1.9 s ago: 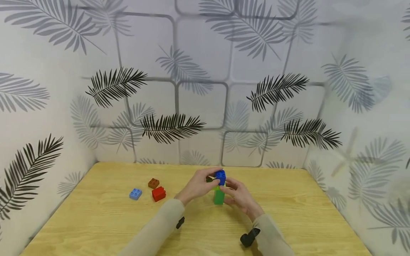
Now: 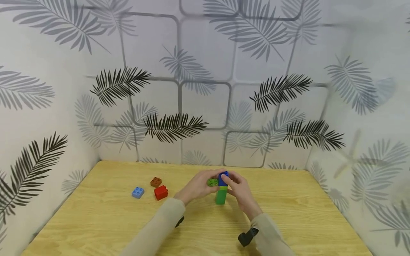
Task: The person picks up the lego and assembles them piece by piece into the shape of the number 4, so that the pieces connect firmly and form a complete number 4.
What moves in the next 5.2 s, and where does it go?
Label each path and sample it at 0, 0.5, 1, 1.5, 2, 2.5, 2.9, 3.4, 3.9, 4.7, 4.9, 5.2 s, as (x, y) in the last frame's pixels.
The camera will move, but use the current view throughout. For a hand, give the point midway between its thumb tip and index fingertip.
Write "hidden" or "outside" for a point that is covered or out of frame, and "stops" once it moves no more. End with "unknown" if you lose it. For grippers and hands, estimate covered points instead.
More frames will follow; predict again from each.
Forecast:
red lego brick: (161, 192) (161, 192) (161, 192) (161, 192) (162, 192) (163, 192) (168, 191) (182, 177) (198, 173) (205, 179) stops
left hand: (223, 174) (212, 174) (197, 174) (178, 177) (171, 185) (171, 188) (177, 184) (188, 170) (201, 166) (209, 174) stops

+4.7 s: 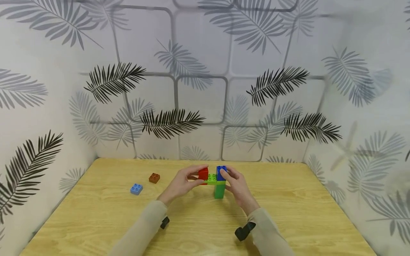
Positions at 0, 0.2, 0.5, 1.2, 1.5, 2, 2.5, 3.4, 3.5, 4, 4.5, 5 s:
brown lego brick: (154, 178) (154, 178) (154, 178) (154, 178) (154, 178) (154, 178) (154, 178) (154, 178) (154, 178) (159, 180) (166, 181) (181, 165)
left hand: (207, 169) (206, 171) (206, 172) (206, 173) (207, 171) (207, 168) (191, 163) (164, 165) (163, 167) (165, 175) (173, 176) (186, 161)

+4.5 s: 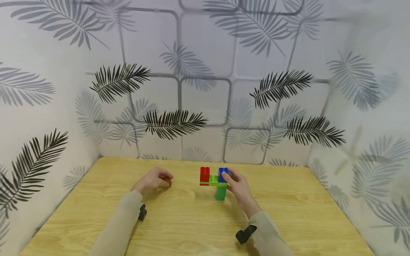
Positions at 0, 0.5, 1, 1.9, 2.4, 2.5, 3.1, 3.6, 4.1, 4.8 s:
brown lego brick: (168, 181) (183, 165) (194, 160) (216, 164) (222, 167) stops
left hand: (175, 177) (188, 161) (198, 157) (218, 161) (223, 165) (224, 165) (226, 165) (225, 166) (225, 166) (214, 162)

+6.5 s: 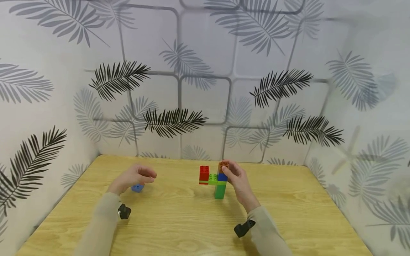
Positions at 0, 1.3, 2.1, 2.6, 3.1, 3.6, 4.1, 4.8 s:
light blue lego brick: (137, 188) (143, 187) (161, 176) (168, 172) (179, 171) (188, 168) (200, 165) (205, 167)
left hand: (160, 174) (151, 185) (170, 173) (175, 168) (186, 166) (194, 164) (204, 161) (208, 163)

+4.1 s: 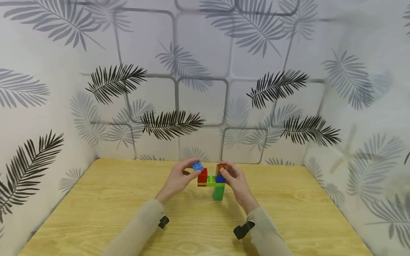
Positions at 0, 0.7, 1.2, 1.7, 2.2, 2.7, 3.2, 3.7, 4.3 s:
green lego assembly with lime plate: (218, 191) (219, 190) (219, 191) (219, 190) (219, 190) (217, 192) (214, 195) (210, 199) (211, 199)
dark blue lego brick: (220, 179) (221, 179) (221, 179) (221, 179) (221, 179) (219, 178) (216, 175) (211, 181) (210, 181)
red lego brick: (202, 177) (202, 179) (202, 179) (202, 179) (202, 179) (201, 177) (197, 174) (194, 178) (194, 180)
brown lego brick: (221, 168) (221, 168) (221, 168) (221, 168) (221, 168) (220, 168) (216, 166) (212, 173) (210, 175)
light blue lego brick: (198, 167) (202, 169) (203, 170) (202, 170) (203, 170) (202, 167) (198, 166) (195, 171) (194, 174)
left hand: (202, 163) (207, 165) (208, 166) (206, 166) (207, 169) (206, 166) (200, 164) (196, 172) (195, 175)
right hand: (220, 162) (220, 162) (221, 163) (220, 162) (221, 163) (220, 164) (217, 166) (213, 174) (212, 177)

